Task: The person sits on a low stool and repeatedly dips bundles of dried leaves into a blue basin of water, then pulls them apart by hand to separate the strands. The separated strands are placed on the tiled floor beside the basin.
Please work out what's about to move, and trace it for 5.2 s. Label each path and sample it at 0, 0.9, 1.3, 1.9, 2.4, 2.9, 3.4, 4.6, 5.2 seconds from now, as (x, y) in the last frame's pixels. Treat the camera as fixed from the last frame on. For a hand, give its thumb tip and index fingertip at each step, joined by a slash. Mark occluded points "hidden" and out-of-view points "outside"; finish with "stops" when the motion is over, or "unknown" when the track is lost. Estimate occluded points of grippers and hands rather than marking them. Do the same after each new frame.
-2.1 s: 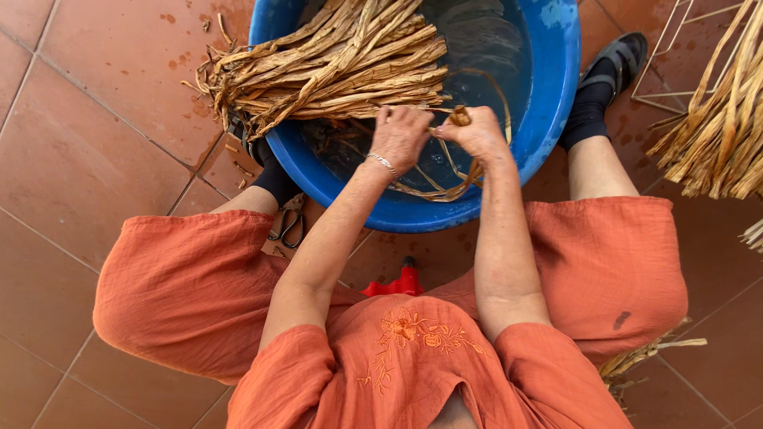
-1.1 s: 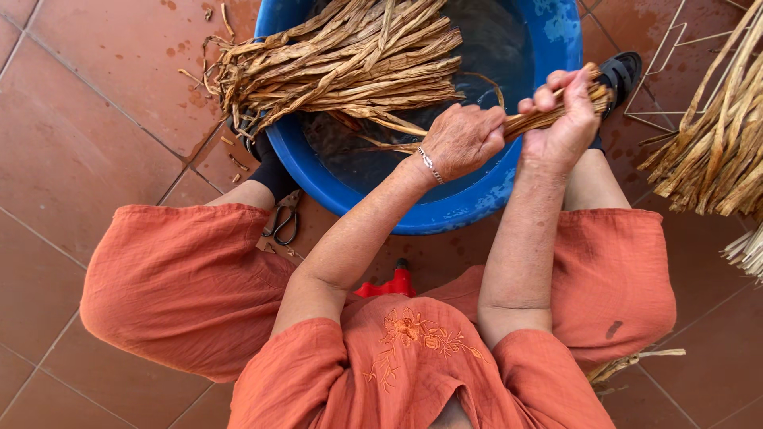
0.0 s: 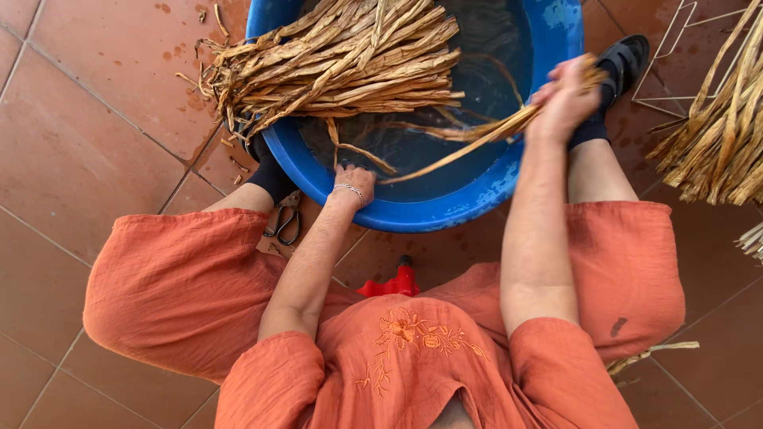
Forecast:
small bunch of dried leaf strands: (489, 131) (453, 143) (491, 121) (486, 127) (508, 113) (520, 117) (446, 159) (451, 153) (488, 132)
left hand: (367, 185)/(371, 180) (434, 101)/(438, 102) (487, 122)/(475, 128) (459, 152)/(451, 154) (422, 171)/(417, 173) (363, 165)/(358, 166) (375, 111)/(377, 104) (454, 107)/(458, 104) (430, 166)/(428, 169)
right hand: (584, 57)/(570, 71) (457, 97)/(444, 89) (518, 85)/(505, 93) (554, 65)/(540, 74) (600, 58)/(583, 64) (629, 54)/(606, 59) (382, 175)/(381, 163) (459, 103)/(456, 104) (548, 69)/(534, 76)

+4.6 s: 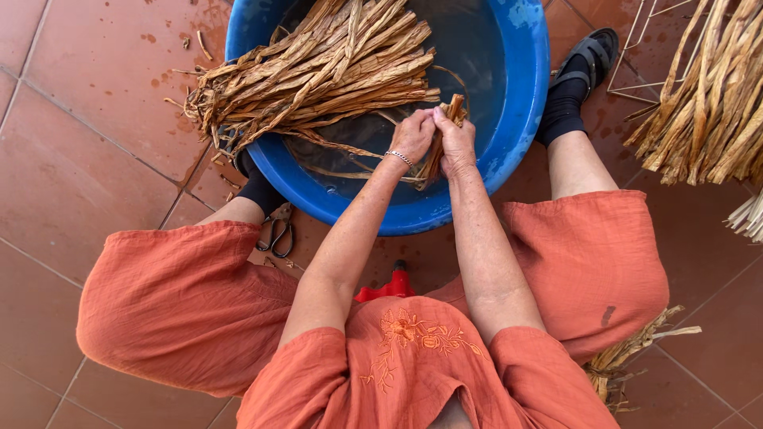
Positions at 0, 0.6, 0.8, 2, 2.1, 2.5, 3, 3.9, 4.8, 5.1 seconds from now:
small bunch of dried leaf strands: (435, 155) (469, 132) (469, 131) (421, 165) (421, 164) (425, 161) (419, 160) (484, 115) (430, 166) (431, 165)
left hand: (433, 110)/(437, 107) (415, 169)/(414, 173) (396, 170)/(393, 173) (374, 145)/(375, 134) (376, 142)/(375, 140) (394, 154)/(393, 150) (425, 121)/(424, 117) (389, 176)/(386, 178) (364, 121)/(365, 110) (377, 151)/(374, 144)
right hand: (438, 107)/(436, 107) (521, 67)/(508, 75) (524, 59)/(512, 66) (429, 116)/(433, 116) (433, 112)/(437, 112) (436, 111)/(441, 111) (429, 106)/(428, 106) (584, 36)/(571, 46) (432, 119)/(439, 121) (435, 111)/(440, 117)

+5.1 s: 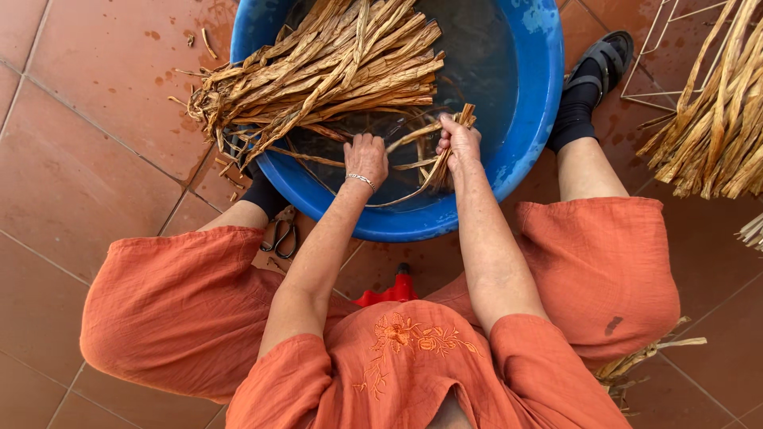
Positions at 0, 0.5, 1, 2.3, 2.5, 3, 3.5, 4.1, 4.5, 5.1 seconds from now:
small bunch of dried leaf strands: (438, 169) (436, 164) (454, 139) (453, 148) (453, 167) (447, 161) (446, 142) (429, 172) (434, 165) (440, 142)
left hand: (383, 154)/(380, 146) (426, 122)/(425, 126) (447, 140)/(442, 144) (343, 139)/(340, 133) (348, 131)/(345, 127) (446, 118)/(444, 111) (441, 148)/(438, 149) (428, 141)/(423, 156) (429, 141)/(429, 140) (433, 157)/(426, 161)
right hand: (442, 115)/(447, 120) (429, 120)/(429, 113) (469, 101)/(463, 107) (390, 147)/(396, 132) (385, 173)/(387, 159) (453, 114)/(452, 111) (454, 114)/(452, 121) (424, 128)/(427, 123) (433, 125)/(429, 122) (450, 105)/(451, 110)

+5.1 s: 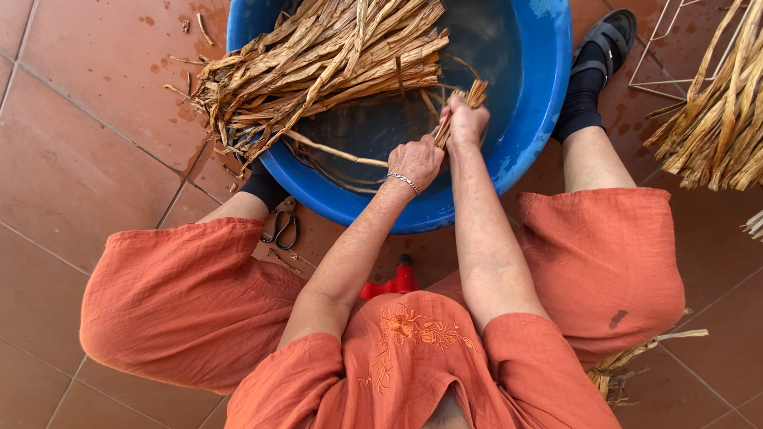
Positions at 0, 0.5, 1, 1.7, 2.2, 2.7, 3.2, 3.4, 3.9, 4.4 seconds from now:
small bunch of dried leaf strands: (442, 131) (491, 109) (521, 98) (482, 111) (444, 142) (440, 134) (443, 120) (448, 121) (442, 108) (456, 141)
left hand: (435, 147)/(428, 151) (443, 156)/(435, 161) (400, 177)/(399, 178) (387, 158)/(385, 160) (372, 162)/(366, 151) (426, 135)/(410, 83) (450, 145)/(452, 125) (455, 145)/(452, 131) (448, 124)/(440, 91) (475, 137)/(465, 105)
right hand: (453, 93)/(453, 98) (558, 22)/(553, 27) (613, 8)/(610, 11) (536, 43)/(533, 48) (441, 98)/(445, 89) (442, 94)/(440, 71) (457, 97)/(470, 40) (446, 76)/(450, 38) (414, 119)/(424, 101) (482, 116)/(469, 120)

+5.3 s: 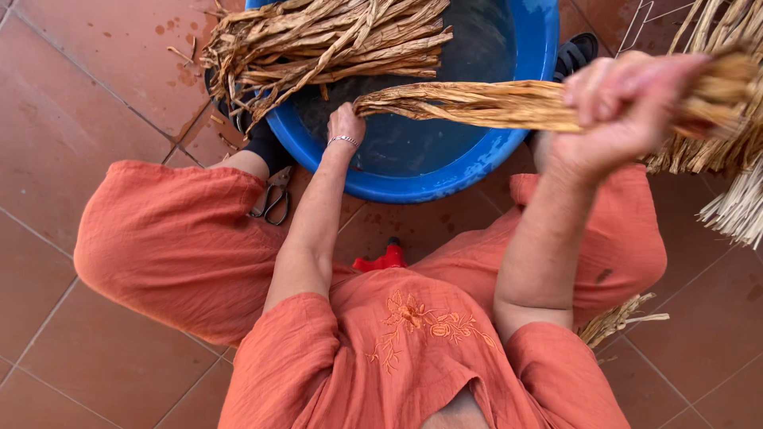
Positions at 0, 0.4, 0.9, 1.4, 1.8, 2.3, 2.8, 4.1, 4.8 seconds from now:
small bunch of dried leaf strands: (513, 105) (445, 127) (454, 91) (393, 68) (409, 29) outside outside (706, 100) (706, 100)
left hand: (359, 107)/(355, 106) (358, 143)/(345, 118) (443, 133)/(437, 81) (415, 126)/(402, 91) (374, 126)/(369, 111) (363, 32)/(338, 16) outside (390, 115)/(391, 105) (368, 128)/(369, 119)
right hand: (687, 82)/(623, 106) (486, 70)/(477, 82) (511, 23)/(492, 38) (505, 10)/(471, 32) outside outside outside (673, 146)/(750, 154) (709, 93)/outside

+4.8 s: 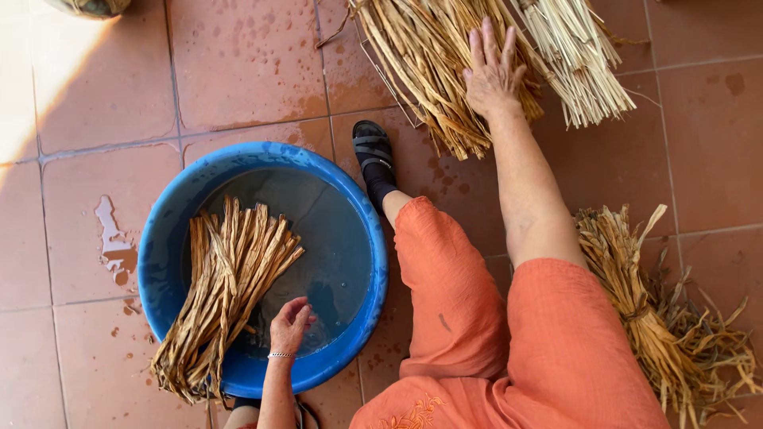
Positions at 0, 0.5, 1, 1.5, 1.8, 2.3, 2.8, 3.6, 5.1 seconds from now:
long dried leaf strand: hidden hidden (231, 247) (294, 296) (314, 320) (327, 337) (325, 338) (308, 301) (327, 229)
left hand: (308, 307)/(307, 298) (291, 305)/(287, 299) (252, 270)/(235, 273) (296, 299)/(297, 297) (315, 330)/(312, 316) (327, 259)/(330, 261) (330, 251)/(337, 248) (315, 251)/(313, 248) (288, 311)/(282, 303)
right hand: (468, 68)/(478, 26) (387, 83)/(389, 67) (331, 283)/(333, 274) (321, 240)/(323, 242) (329, 250)/(333, 244) (337, 262)/(339, 257) (321, 252)/(314, 258) (296, 245)/(301, 250) (360, 105)/(355, 116)

